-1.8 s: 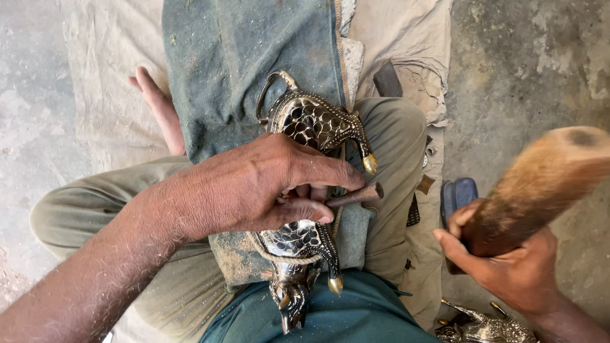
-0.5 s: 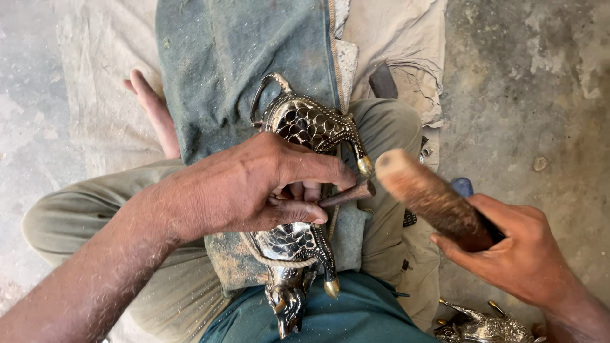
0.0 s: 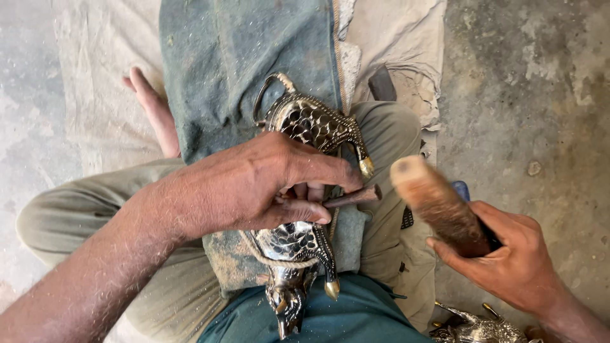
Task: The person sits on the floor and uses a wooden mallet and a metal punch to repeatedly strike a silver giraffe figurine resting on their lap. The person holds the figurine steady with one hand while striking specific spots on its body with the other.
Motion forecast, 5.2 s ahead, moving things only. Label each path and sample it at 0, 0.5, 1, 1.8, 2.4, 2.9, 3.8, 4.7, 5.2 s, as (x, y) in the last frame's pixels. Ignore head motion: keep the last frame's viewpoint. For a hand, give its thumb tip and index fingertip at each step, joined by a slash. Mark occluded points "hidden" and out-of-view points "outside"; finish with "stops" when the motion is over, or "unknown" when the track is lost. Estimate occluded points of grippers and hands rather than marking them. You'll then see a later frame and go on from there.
wooden mallet stick: (442, 209) (485, 228) (437, 272) (447, 105) (477, 32) (462, 29) (379, 76) (482, 66) (402, 89)
metal punch: (350, 198) (238, 202) (216, 113) (309, 77) (313, 79) (318, 83) (327, 89) (335, 87) (334, 91)
left hand: (335, 225)/(369, 191) (271, 195)/(276, 146) (236, 147)/(227, 121) (310, 119)/(303, 85) (312, 122)/(316, 75) (315, 122)/(321, 78) (318, 127)/(321, 89) (323, 126)/(333, 83) (323, 125)/(331, 91)
right hand: (436, 253)/(452, 229) (422, 251)/(434, 230) (388, 268)/(405, 250) (412, 170)/(427, 159) (457, 90)/(464, 59) (443, 98)/(456, 70) (437, 135)/(434, 112) (448, 139)/(456, 110) (444, 134)/(443, 111)

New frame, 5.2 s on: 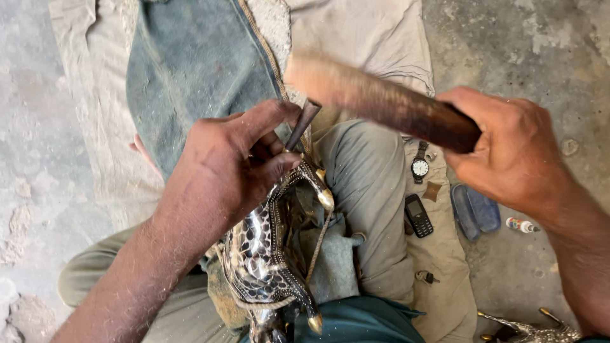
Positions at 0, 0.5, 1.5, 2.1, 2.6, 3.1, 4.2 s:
wooden mallet stick: (383, 102) (420, 61) (389, 96) (371, 49) (396, 33) (472, 38) (449, 45)
metal punch: (301, 126) (301, 127) (285, 114) (276, 118) (276, 114) (278, 113) (269, 112)
left hand: (298, 159)/(298, 126) (297, 165)/(298, 126) (291, 157)/(288, 113) (281, 155)/(270, 113) (280, 156)/(271, 123) (282, 155)/(274, 115) (277, 146)/(271, 113)
right hand: (437, 139)/(429, 116) (430, 134)/(435, 103) (411, 154)/(412, 124) (447, 103)/(436, 73) (412, 93)/(413, 70) (427, 85)/(428, 37) (452, 119)/(454, 94)

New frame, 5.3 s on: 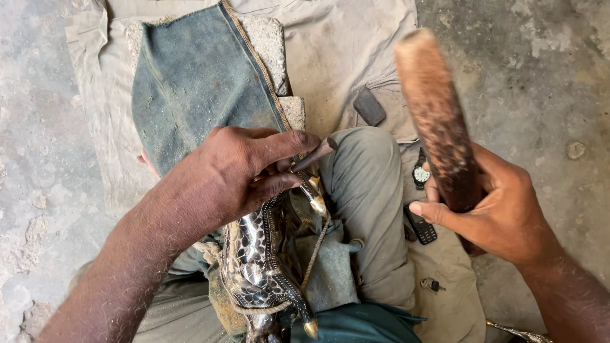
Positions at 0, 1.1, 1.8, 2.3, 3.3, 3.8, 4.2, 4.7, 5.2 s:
wooden mallet stick: (439, 133) (452, 151) (500, 103) (370, 128) (403, 64) (448, 52) (430, 52) (350, 109) (362, 110)
metal punch: (313, 156) (330, 153) (259, 138) (266, 150) (266, 147) (269, 145) (265, 145) stops
left hand: (299, 186)/(315, 141) (312, 176)/(329, 143) (272, 176)/(258, 151) (275, 180)/(266, 140) (273, 178)/(265, 136) (272, 182)/(264, 150) (269, 178)/(262, 137) stops
right hand: (426, 209)/(434, 171) (429, 218)/(445, 202) (428, 211)/(440, 158) (423, 169)/(406, 113) (394, 146)/(404, 78) (405, 139)/(405, 94) (403, 143)/(418, 64) (417, 157)/(399, 107) (423, 155)/(409, 101)

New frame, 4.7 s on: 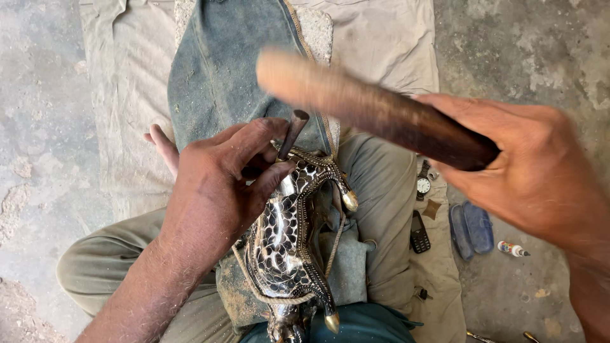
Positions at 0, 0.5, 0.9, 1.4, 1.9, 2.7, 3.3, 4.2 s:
wooden mallet stick: (379, 112) (391, 114) (390, 129) (391, 118) (465, 79) (418, 146) (454, 113) (409, 127)
metal punch: (292, 135) (291, 138) (287, 145) (293, 141) (294, 138) (308, 150) (313, 151) (305, 147)
left hand: (292, 171)/(291, 128) (293, 174)/(289, 132) (294, 173)/(290, 129) (295, 174)/(293, 134) (292, 175)/(288, 137) (298, 177)/(307, 139) (301, 179)/(310, 139) (295, 180)/(302, 138)
right hand: (438, 166)/(429, 116) (443, 165)/(439, 111) (445, 155)/(440, 123) (454, 163)/(451, 131) (442, 153)/(450, 132) (465, 179)/(457, 142) (456, 169)/(468, 141) (466, 173)/(461, 144)

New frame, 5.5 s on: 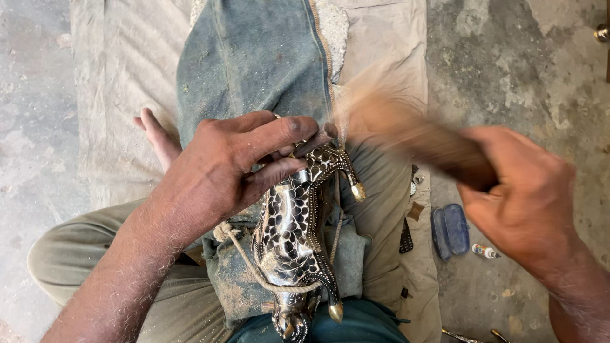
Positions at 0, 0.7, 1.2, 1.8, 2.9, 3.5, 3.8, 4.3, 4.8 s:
wooden mallet stick: (422, 141) (482, 177) (520, 131) (436, 168) (458, 161) (480, 271) (469, 262) (485, 170) (450, 113)
metal punch: (315, 141) (330, 134) (335, 147) (329, 145) (328, 154) (106, 200) (215, 129) (295, 119) (313, 123)
left hand: (301, 172)/(310, 134) (311, 164)/(324, 120) (314, 166)/(337, 134) (317, 166)/(331, 133) (311, 172)/(324, 152) (116, 213)/(107, 198) (234, 153)/(223, 129) (291, 156)/(294, 108) (300, 159)/(307, 114)
right hand: (453, 169)/(458, 142) (382, 237)/(401, 202) (444, 219)/(462, 180) (440, 223)/(464, 198) (420, 220)/(435, 199) (350, 258)/(365, 240) (347, 255)/(364, 236) (398, 239)/(407, 212) (458, 166)/(476, 115)

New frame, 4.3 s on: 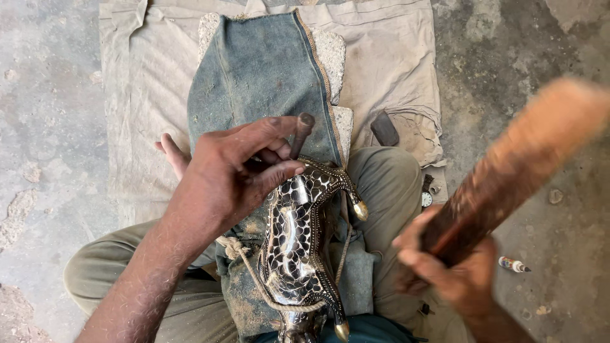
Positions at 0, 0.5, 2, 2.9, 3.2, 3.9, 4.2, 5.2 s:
wooden mallet stick: (498, 181) (455, 125) (429, 142) (441, 115) (455, 92) (496, 75) (506, 70) (533, 69)
metal punch: (299, 138) (315, 142) (319, 140) (315, 131) (316, 132) (313, 129) (311, 132) (307, 119)
left hand: (296, 174)/(297, 127) (304, 178)/(309, 133) (310, 171)/(315, 132) (309, 166)/(314, 121) (311, 163)/(312, 124) (310, 164)/(308, 122) (306, 165)/(310, 122) (306, 158)/(304, 117)
right hand: (409, 253)/(417, 226) (466, 179)/(482, 126) (453, 182)/(460, 140) (465, 175)/(472, 128) (465, 161)/(476, 121) (472, 155)/(488, 107) (458, 157)/(467, 118) (483, 150)/(501, 131)

